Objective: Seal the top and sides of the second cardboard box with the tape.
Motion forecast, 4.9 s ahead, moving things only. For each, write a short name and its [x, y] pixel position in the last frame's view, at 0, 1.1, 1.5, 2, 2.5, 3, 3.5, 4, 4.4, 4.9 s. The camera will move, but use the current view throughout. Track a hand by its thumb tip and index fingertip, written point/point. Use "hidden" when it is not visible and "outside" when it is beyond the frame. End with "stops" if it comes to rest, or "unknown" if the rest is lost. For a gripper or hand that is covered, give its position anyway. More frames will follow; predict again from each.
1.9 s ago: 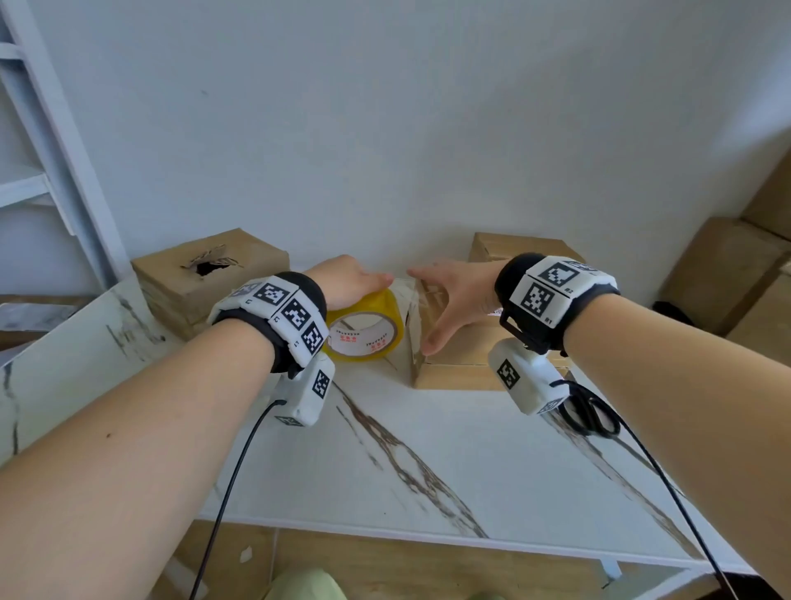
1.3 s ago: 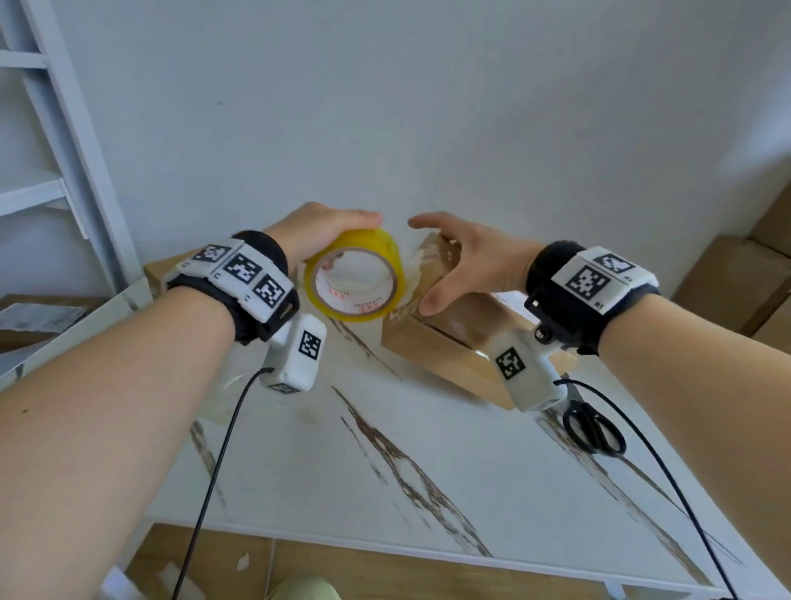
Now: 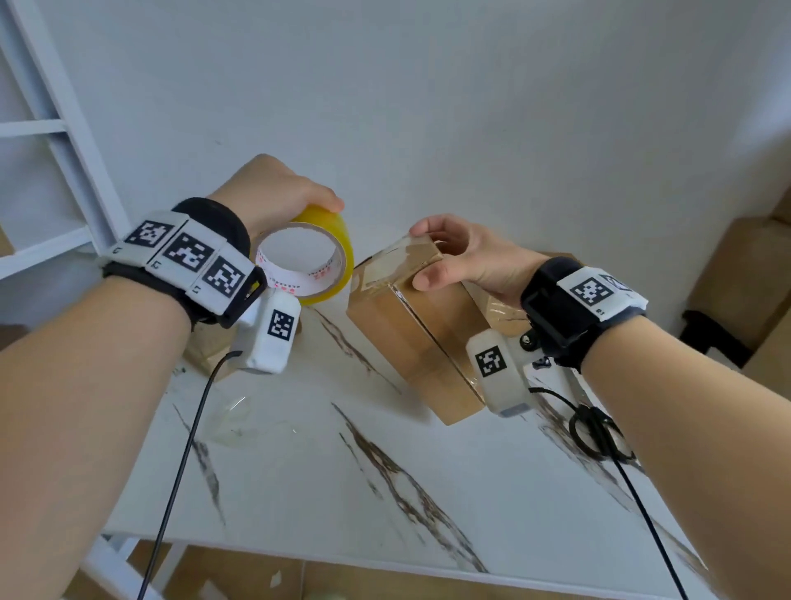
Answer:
yellow tape roll: [305, 256] [343, 282] [362, 323] [369, 330] [375, 309] [365, 300] [371, 329] [377, 346] [385, 355] [383, 348]
long cardboard box with white label: [423, 328] [488, 332] [490, 332] [479, 332] [497, 326] [512, 326] [515, 330] [515, 332] [514, 336] [500, 355]
left hand: [346, 202]/[312, 206] [398, 230]/[368, 241] [389, 269]/[366, 282] [392, 264]/[371, 295] [396, 239]/[371, 279] [402, 238]/[374, 266] [408, 278]/[368, 290] [414, 302]/[370, 305] [421, 313]/[379, 324] [419, 304]/[377, 312]
right hand: [417, 287]/[402, 239] [517, 271]/[504, 250] [527, 267]/[500, 252] [448, 294]/[493, 270] [487, 288]/[510, 283] [540, 276]/[560, 287] [558, 282]/[571, 293] [563, 281]/[569, 295] [566, 291]/[566, 302] [557, 324]/[559, 335]

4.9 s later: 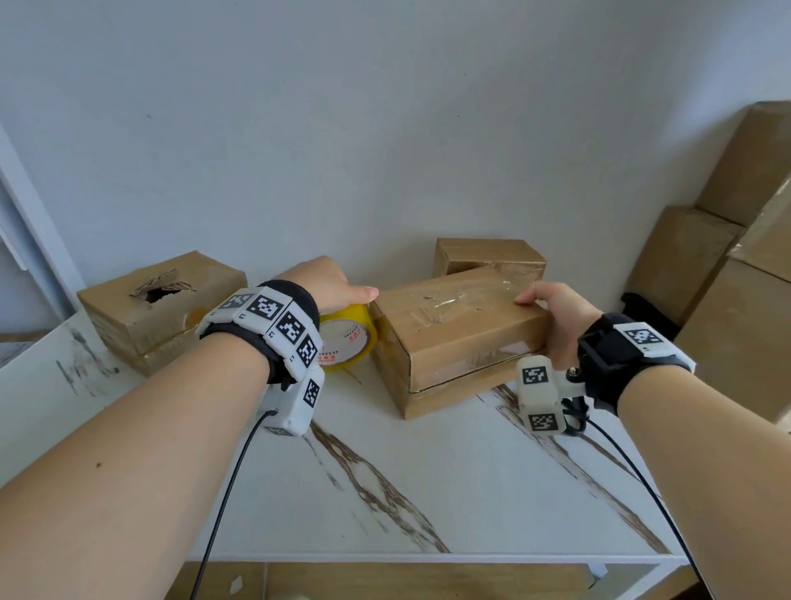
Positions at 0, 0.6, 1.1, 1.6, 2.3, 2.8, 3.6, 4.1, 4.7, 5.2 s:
yellow tape roll: [341, 336] [344, 334] [339, 330] [332, 327] [327, 336] [322, 354] [324, 382] [319, 403] [294, 422] [258, 423]
long cardboard box with white label: [459, 339] [451, 342] [438, 346] [434, 346] [443, 344] [435, 341] [391, 352] stops
black-handled scissors: [573, 417] [573, 417] [573, 417] [573, 417] [573, 417] [573, 417] [573, 417] [563, 405] [486, 289] [407, 328]
left hand: [377, 291]/[334, 300] [374, 290]/[332, 303] [375, 291]/[333, 304] [373, 289]/[332, 305] [371, 289]/[335, 313] [345, 295]/[309, 295] [333, 290]/[296, 293] [322, 308]/[323, 306] [336, 313]/[330, 305] [336, 330]/[339, 301]
right hand: [512, 307]/[514, 318] [472, 312]/[481, 280] [436, 283]/[484, 274] [422, 285]/[473, 266] [489, 273]/[489, 265] [455, 277]/[493, 292] [548, 390]/[568, 397] [559, 394]/[565, 390] [455, 281]/[466, 283] [381, 322]/[392, 334]

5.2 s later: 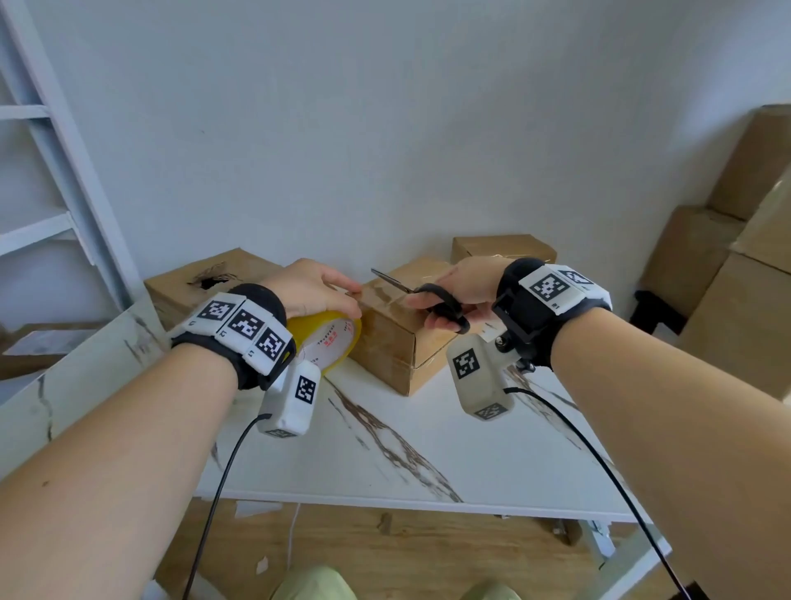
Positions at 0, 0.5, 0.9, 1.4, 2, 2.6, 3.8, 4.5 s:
yellow tape roll: [324, 339] [324, 339] [326, 339] [323, 342] [311, 353] [296, 363] stops
long cardboard box with white label: [403, 329] [403, 329] [403, 329] [403, 329] [403, 329] [403, 329] [426, 286] [400, 284]
black-handled scissors: [426, 299] [424, 303] [435, 317] [406, 315] [419, 286] [484, 281] [521, 381] [521, 381]
left hand: [364, 312]/[367, 288] [361, 315]/[367, 289] [361, 314]/[366, 293] [362, 317]/[368, 294] [349, 335]/[356, 292] [338, 282]/[344, 280] [402, 285]/[360, 262] [396, 311]/[371, 251]
right hand: [403, 305]/[413, 316] [392, 291]/[419, 316] [401, 303]/[430, 341] [378, 298]/[398, 326] [390, 279]/[406, 292] [464, 273]/[472, 288] [459, 296]/[476, 286] [405, 314]/[439, 260]

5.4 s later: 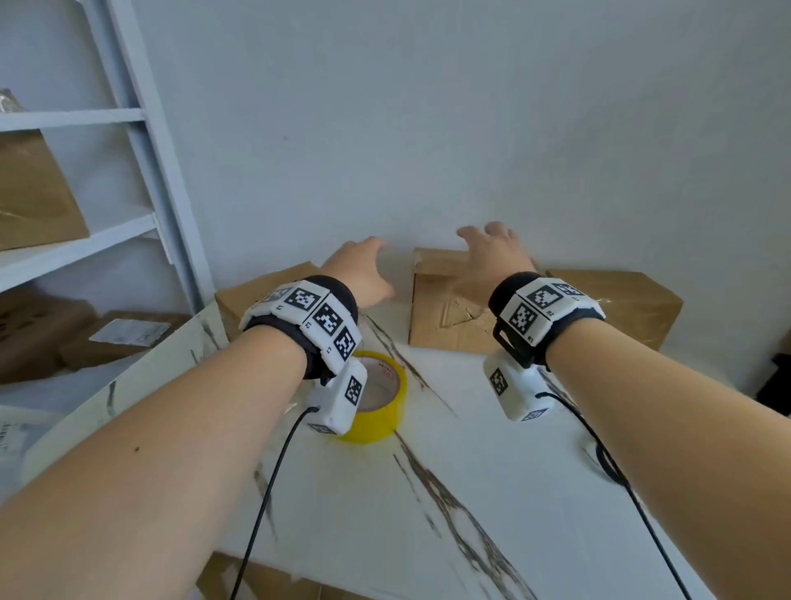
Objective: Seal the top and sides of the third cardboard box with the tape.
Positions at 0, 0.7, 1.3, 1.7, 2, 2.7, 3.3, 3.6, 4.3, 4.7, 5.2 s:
cardboard box with torn hole: [257, 294] [282, 320] [360, 271] [507, 387] [538, 422] [556, 456] [549, 404] [541, 396] [528, 377] [521, 430] [528, 433]
left hand: [387, 286]/[381, 239] [246, 289]/[224, 279] [322, 223]/[296, 183] [474, 288]/[493, 266] [496, 322]/[521, 306] [521, 402]/[557, 338] [511, 352]/[573, 315] [514, 322]/[542, 301] [508, 352]/[511, 299] [502, 395]/[485, 376] [499, 389]/[464, 366]
right hand: [463, 282]/[463, 236] [337, 302]/[345, 302] [405, 225]/[435, 256] [531, 374]/[554, 316] [541, 406]/[552, 412] [523, 429]/[550, 315] [563, 385]/[567, 286] [543, 372]/[552, 302] [523, 368]/[572, 293] [512, 392]/[511, 352] [511, 428]/[512, 357]

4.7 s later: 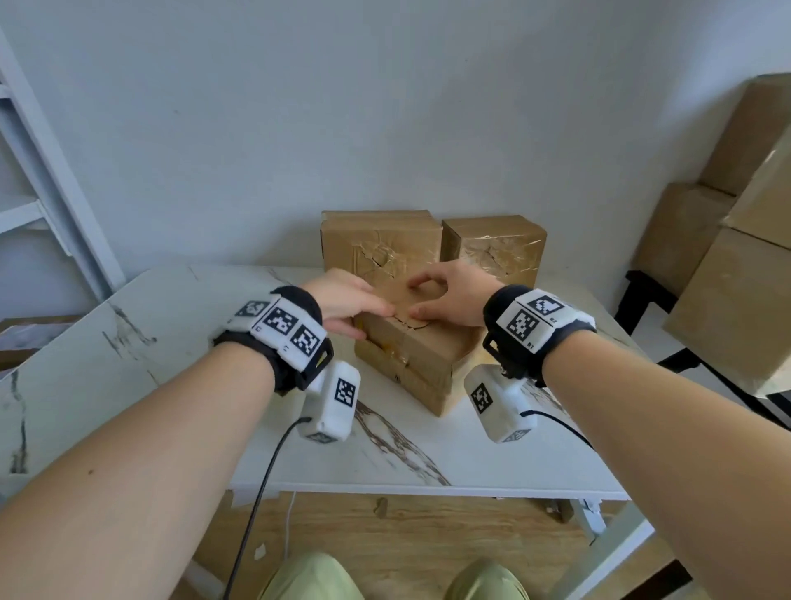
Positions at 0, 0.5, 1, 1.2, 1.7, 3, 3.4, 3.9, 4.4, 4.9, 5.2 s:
yellow tape roll: [281, 359] [281, 359] [281, 359] [280, 345] [296, 309] [341, 226] [348, 227] [357, 219] stops
cardboard box with torn hole: [418, 343] [422, 344] [394, 328] stops
left hand: [398, 316]/[388, 308] [396, 313]/[371, 304] [306, 274]/[306, 280] [304, 339]/[299, 329] [295, 293]/[303, 287] [343, 211]/[341, 201] [350, 210]/[349, 200] [361, 203]/[360, 193] [364, 199]/[362, 189] [368, 207]/[365, 195] [365, 211]/[355, 196]
right hand: [405, 311]/[405, 283] [399, 333]/[404, 285] [368, 287]/[366, 250] [325, 293]/[317, 283] [356, 262]/[328, 265] [355, 208]/[365, 208] [367, 194]/[364, 182] [379, 186]/[371, 176] [379, 181]/[373, 171] [382, 184]/[382, 180] [399, 204]/[384, 203]

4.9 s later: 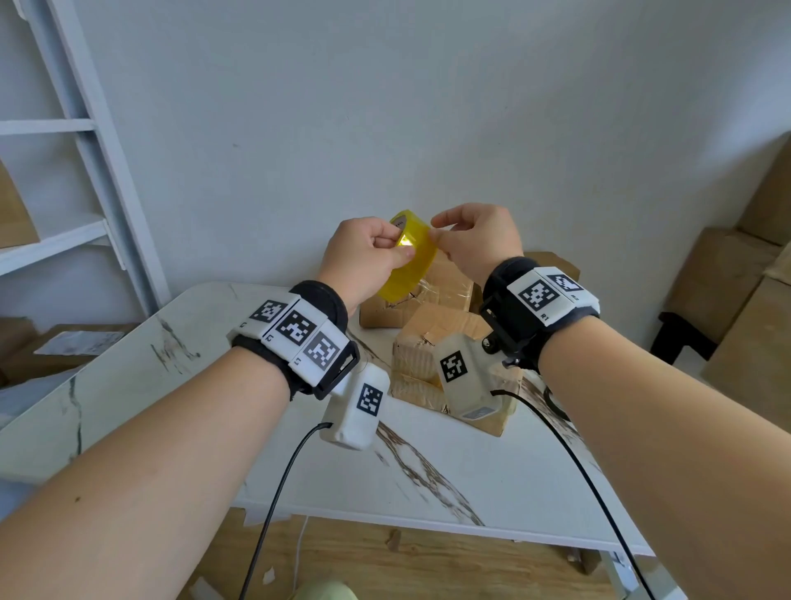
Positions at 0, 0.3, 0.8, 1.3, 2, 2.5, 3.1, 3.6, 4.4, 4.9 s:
yellow tape roll: [409, 256] [404, 252] [407, 258] [395, 266] [401, 264] [382, 270] [394, 292] [390, 301] [366, 323] [383, 342]
left hand: [414, 244]/[411, 233] [411, 248]/[401, 233] [417, 265]/[414, 250] [401, 268]/[396, 252] [407, 258]/[401, 241] [396, 246]/[391, 246] [419, 261]/[409, 268] [423, 257]/[397, 278] [414, 296]/[371, 302] [434, 317]/[390, 320]
right hand: [427, 223]/[427, 219] [441, 241]/[426, 239] [444, 253]/[445, 251] [456, 221]/[453, 230] [427, 234]/[423, 239] [409, 232]/[425, 241] [427, 264]/[437, 261] [440, 270]/[452, 260] [506, 319]/[533, 314] [534, 356]/[532, 357]

